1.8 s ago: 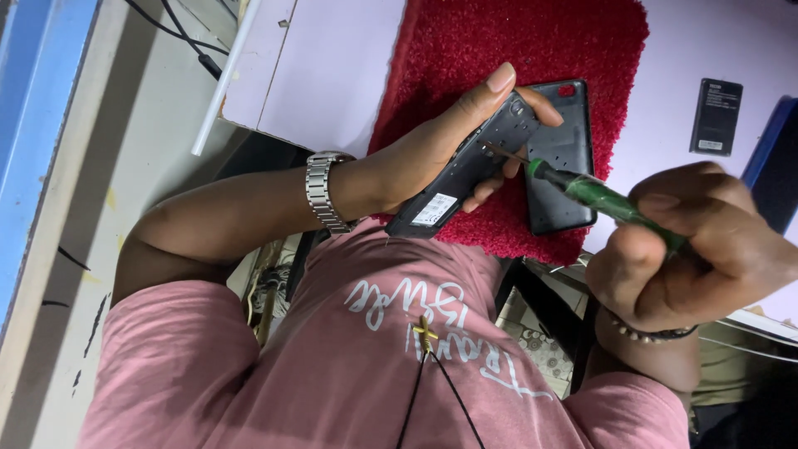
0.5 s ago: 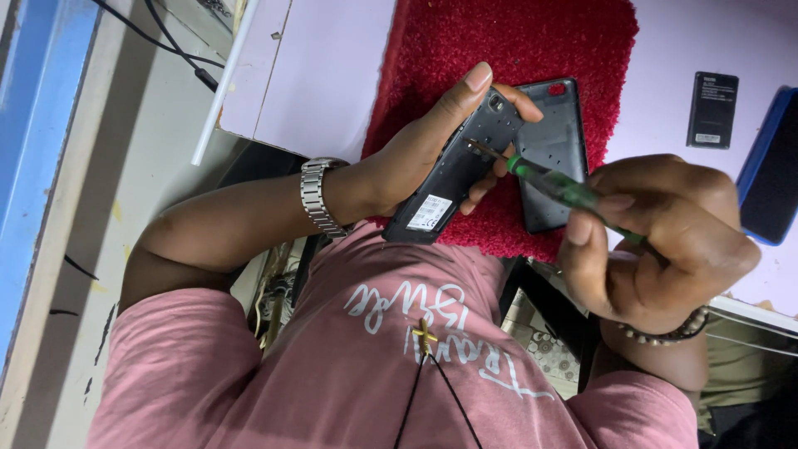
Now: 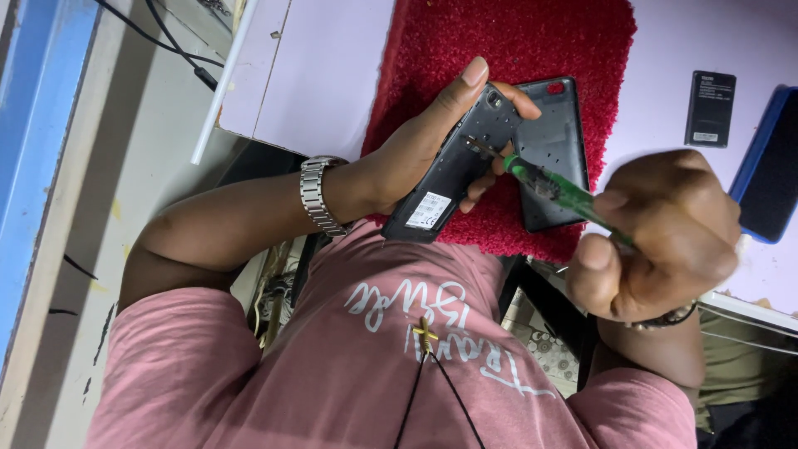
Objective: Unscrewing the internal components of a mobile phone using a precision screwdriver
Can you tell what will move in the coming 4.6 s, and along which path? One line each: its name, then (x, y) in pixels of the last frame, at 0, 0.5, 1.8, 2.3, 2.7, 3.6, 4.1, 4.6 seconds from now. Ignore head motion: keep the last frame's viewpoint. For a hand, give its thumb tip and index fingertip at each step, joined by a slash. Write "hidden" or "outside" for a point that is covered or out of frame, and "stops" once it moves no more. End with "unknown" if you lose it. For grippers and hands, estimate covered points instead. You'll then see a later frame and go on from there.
black phone with its back removed: (451, 165) (450, 164) (454, 165) (458, 179) (455, 185) (454, 180) stops
green precision screwdriver: (567, 195) (570, 186) (614, 176) (640, 203) (610, 204) (576, 178) (585, 168) (585, 169)
left hand: (476, 63)/(538, 120) (472, 62)/(536, 118) (469, 61)/(544, 140) (493, 85)/(554, 152) (494, 92)/(545, 165) (493, 83)/(512, 200) (484, 81)/(533, 161) (484, 78)/(539, 162)
right hand: (587, 242)/(596, 212) (585, 209)/(614, 162) (610, 191)/(613, 142) (651, 224)/(658, 194) (626, 219)/(649, 208) (588, 194)/(602, 195) (595, 190)/(614, 180) (599, 188)/(616, 189)

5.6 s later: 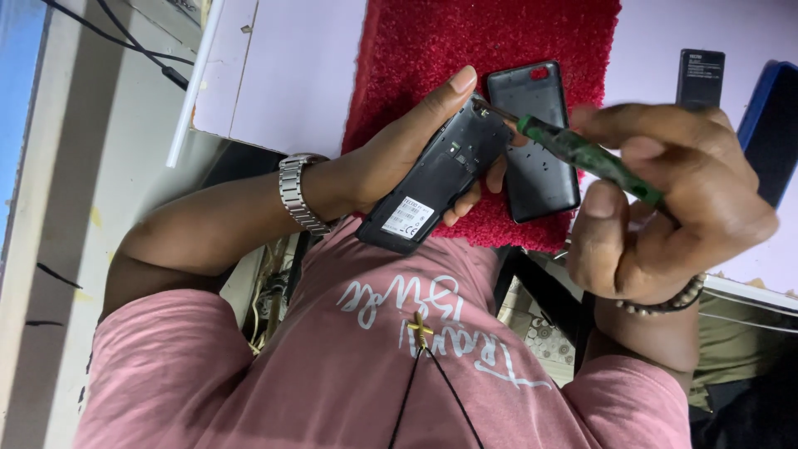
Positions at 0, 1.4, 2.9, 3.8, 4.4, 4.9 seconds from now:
black phone with its back removed: (435, 175) (438, 173) (438, 178) (438, 179) (437, 176) (443, 152)
green precision screwdriver: (580, 152) (567, 146) (565, 162) (567, 161) (587, 159) (652, 159)
left hand: (463, 70)/(520, 148) (451, 64)/(496, 180) (459, 76)/(510, 133) (462, 73)/(510, 154) (461, 75)/(519, 138) (501, 175)/(507, 69)
right hand: (604, 184)/(629, 155) (585, 190)/(600, 156) (586, 185)/(602, 186) (590, 187)/(612, 184) (620, 182)/(638, 182) (656, 124)/(652, 132)

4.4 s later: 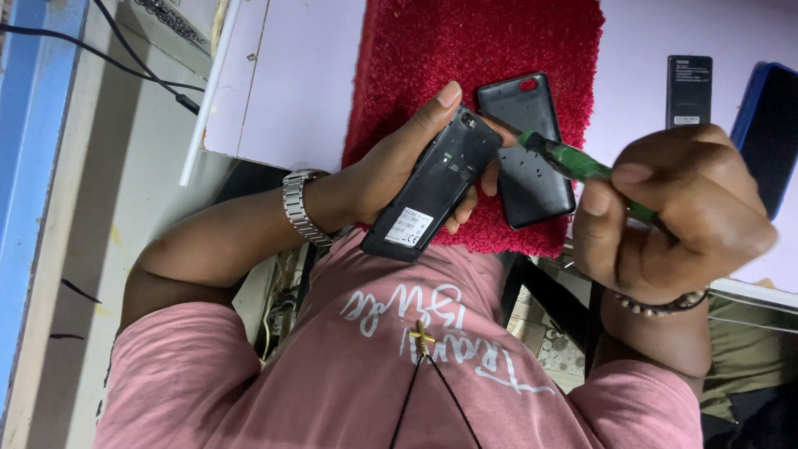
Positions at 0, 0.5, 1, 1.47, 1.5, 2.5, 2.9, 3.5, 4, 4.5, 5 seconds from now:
black phone with its back removed: (431, 183) (436, 160) (501, 147) (511, 147) (511, 147) (497, 127) (450, 174) (433, 192) (430, 193) stops
green precision screwdriver: (570, 161) (632, 159) (627, 182) (640, 161) (639, 161) (610, 187) (652, 200) (613, 198) (584, 194) (576, 200) (567, 193)
left hand: (448, 88)/(509, 145) (489, 179)/(494, 81) (528, 165)/(527, 84) (530, 165)/(534, 78) (529, 165)/(535, 75) (525, 143)/(538, 58) (479, 161)/(530, 118) (468, 179)/(500, 145) (464, 177)/(498, 147) (465, 180)/(495, 153) (475, 156)/(491, 155)
right hand: (601, 181)/(620, 181) (633, 126)/(630, 133) (569, 146)/(582, 143) (588, 134)/(597, 138) (587, 134)/(597, 139) (599, 129)/(595, 119) (684, 189)/(657, 168) (680, 222)/(687, 215) (638, 208)/(643, 208) (604, 220)/(615, 165) (580, 206)/(588, 179)

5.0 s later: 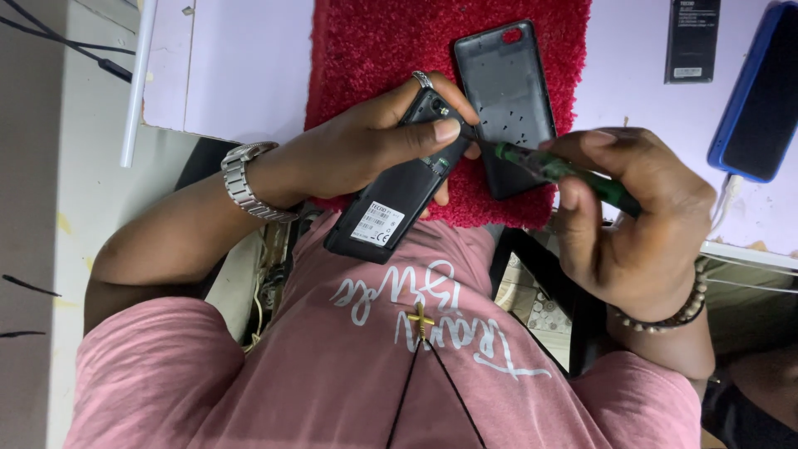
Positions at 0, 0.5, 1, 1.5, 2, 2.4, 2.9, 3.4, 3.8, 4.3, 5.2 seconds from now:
black phone with its back removed: (400, 178) (402, 178) (399, 177) (399, 176) (396, 175) (397, 175) (397, 176) (394, 180) (393, 189) (394, 194) (393, 196)
green precision screwdriver: (557, 170) (564, 169) (563, 167) (567, 166) (559, 165) (565, 155) (604, 164) (610, 155) (615, 148) (621, 149) hidden
left hand: (452, 130)/(473, 128) (437, 94)/(480, 120) (425, 85)/(481, 121) (427, 81)/(482, 120) (426, 78)/(477, 118) (427, 79)/(477, 118) (429, 78)/(480, 119) (433, 84)/(473, 122) (436, 108)/(445, 149) (435, 119)/(457, 149) (437, 124)/(452, 155)
right hand: (572, 185)/(581, 153) (553, 189)/(616, 157) (586, 179)/(607, 162) (596, 174)/(614, 158) (560, 191)/(596, 170) (571, 179)/(605, 163) (643, 172)/(662, 176) (468, 128)/(473, 130) (469, 127)/(480, 144) (487, 136)/(490, 149) (465, 138)/(475, 152)

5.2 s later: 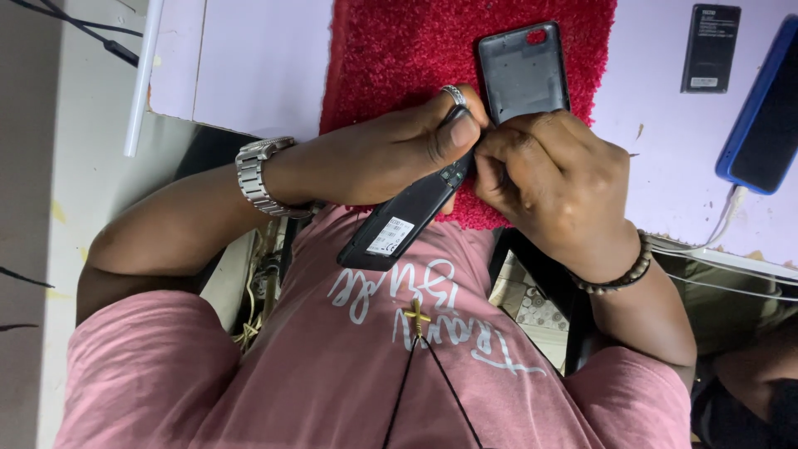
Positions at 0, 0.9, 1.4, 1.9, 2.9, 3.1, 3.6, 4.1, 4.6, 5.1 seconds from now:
black phone with its back removed: (413, 196) (408, 180) (413, 180) (412, 180) (510, 207) (513, 190) (493, 186) (479, 191) (477, 189) (477, 174)
green precision screwdriver: hidden (620, 202) (579, 205) (584, 202) (758, 174) (767, 171) outside (736, 212) (743, 216) (695, 152)
left hand: (468, 124)/(472, 154) (443, 71)/(494, 126) (449, 76)/(498, 128) (448, 79)/(499, 129) (586, 119)/(574, 185) (588, 109)/(614, 113) (547, 105)/(605, 132) (537, 92)/(591, 155) (534, 89)/(586, 156) (521, 71)/(579, 111)
right hand: (486, 137)/(495, 152) (685, 247)/(682, 176) (621, 232)/(677, 245) (626, 219)/(678, 229) outside outside outside outside outside (752, 137)/(768, 128)

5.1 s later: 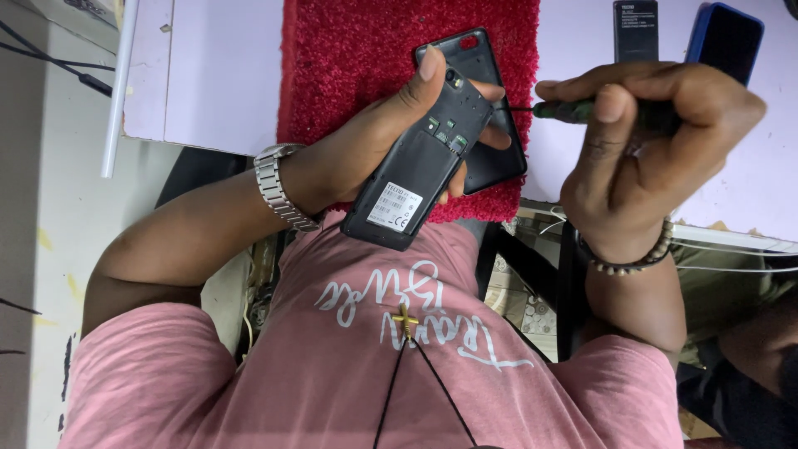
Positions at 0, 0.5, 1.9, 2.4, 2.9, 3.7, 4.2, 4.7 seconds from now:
black phone with its back removed: (418, 160) (420, 165) (373, 140) (364, 149) (358, 144) (359, 141) stops
green precision screwdriver: (583, 112) (584, 130) (524, 139) (534, 143) (518, 133) (519, 135) (529, 127) (533, 124)
left hand: (426, 57)/(510, 98) (439, 67)/(504, 119) (365, 39)/(454, 124) (371, 53)/(433, 163) (368, 39)/(427, 157) (362, 32)/(426, 155) (366, 31)/(428, 154) (369, 32)/(451, 126)
right hand: (617, 91)/(641, 86) (623, 110)/(636, 117) (551, 161)/(558, 131) (559, 166)/(591, 145) (547, 162)/(557, 147) (519, 183)/(551, 149) (546, 158)/(559, 116) (574, 149)/(570, 139)

